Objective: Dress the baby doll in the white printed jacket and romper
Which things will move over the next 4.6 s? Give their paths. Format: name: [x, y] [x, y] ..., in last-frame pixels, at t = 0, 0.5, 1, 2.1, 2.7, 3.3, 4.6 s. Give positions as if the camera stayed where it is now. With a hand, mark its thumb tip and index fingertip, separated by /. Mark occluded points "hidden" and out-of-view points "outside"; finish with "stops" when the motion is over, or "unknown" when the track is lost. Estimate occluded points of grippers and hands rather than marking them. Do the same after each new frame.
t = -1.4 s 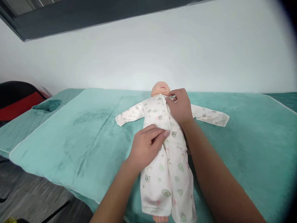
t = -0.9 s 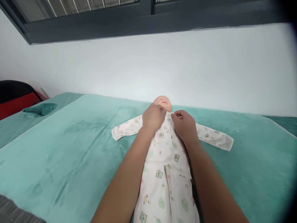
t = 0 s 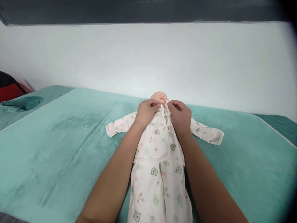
left hand: [160, 106]/[162, 106] [161, 104]/[162, 106] [159, 107]/[159, 101] [157, 107]/[162, 108] [156, 106]/[163, 107] [157, 106]/[161, 108] [160, 106]/[159, 109]
right hand: [168, 104]/[166, 105] [163, 107]/[161, 107] [161, 109]/[159, 111] [170, 110]/[164, 110] stops

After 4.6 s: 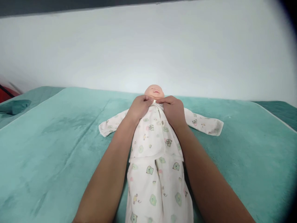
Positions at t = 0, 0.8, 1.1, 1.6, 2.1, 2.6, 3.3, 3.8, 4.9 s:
left hand: [154, 100]/[153, 104] [153, 107]/[155, 111] [155, 110]/[156, 112] [157, 110]/[156, 113] [157, 109]/[155, 114] [160, 111]/[156, 115] [156, 111]/[152, 117] [157, 113]/[153, 115] [161, 130]/[158, 131]
right hand: [166, 104]/[156, 103] [157, 119]/[162, 115] [161, 113]/[161, 115] [160, 116]/[159, 112] [160, 117]/[159, 111] [160, 119]/[158, 111] [168, 125]/[166, 127] [169, 133]/[170, 136] [174, 139]/[164, 131]

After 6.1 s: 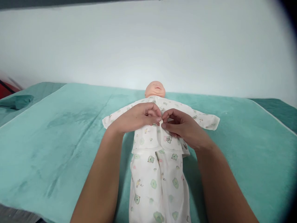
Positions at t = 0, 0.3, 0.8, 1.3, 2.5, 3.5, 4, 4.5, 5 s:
left hand: [162, 120]/[161, 120] [161, 121]/[161, 119] [160, 122]/[160, 118] [161, 122]/[160, 126] [153, 110]/[159, 111] [158, 110]/[163, 105] [156, 101]/[161, 95] [155, 100]/[158, 94] [154, 99]/[157, 94]
right hand: [162, 124]/[164, 121] [162, 126]/[163, 122] [163, 121]/[163, 119] [167, 114]/[167, 116] [164, 115]/[162, 105] [162, 116]/[162, 105] [161, 116]/[158, 105] [159, 109]/[157, 100] [158, 104]/[155, 97]

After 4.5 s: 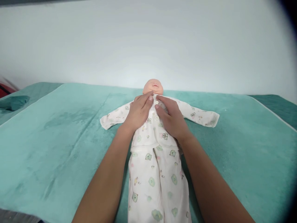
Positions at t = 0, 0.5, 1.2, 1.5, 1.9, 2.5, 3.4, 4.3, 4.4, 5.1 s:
white printed baby romper: [157, 183] [157, 183] [157, 183] [157, 183] [157, 183] [157, 183] [157, 183] [157, 183] [157, 183] [161, 206]
left hand: [153, 98]/[156, 92] [151, 97]/[155, 92] [152, 98]/[155, 93] [139, 106]/[142, 101] [118, 125]/[113, 114] [102, 129]/[107, 121] [107, 126]/[109, 116] outside outside outside
right hand: [157, 107]/[155, 98] [156, 102]/[153, 95] [156, 105]/[154, 97] [169, 102]/[164, 98] [191, 116]/[192, 110] [211, 121]/[213, 116] [202, 120]/[200, 116] [197, 204]/[193, 183] outside/[186, 217] outside

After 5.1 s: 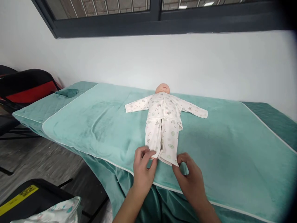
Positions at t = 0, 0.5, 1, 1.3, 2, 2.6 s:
left hand: [153, 158]/[156, 153] [154, 157]/[151, 147] [154, 160]/[163, 151] [154, 163]/[160, 156] [157, 124]/[151, 115] [155, 118]/[153, 111]
right hand: [175, 162]/[178, 167] [186, 147]/[185, 141] [172, 130]/[171, 122] [173, 130]/[171, 123] [173, 120]/[172, 120] [173, 123]/[172, 118]

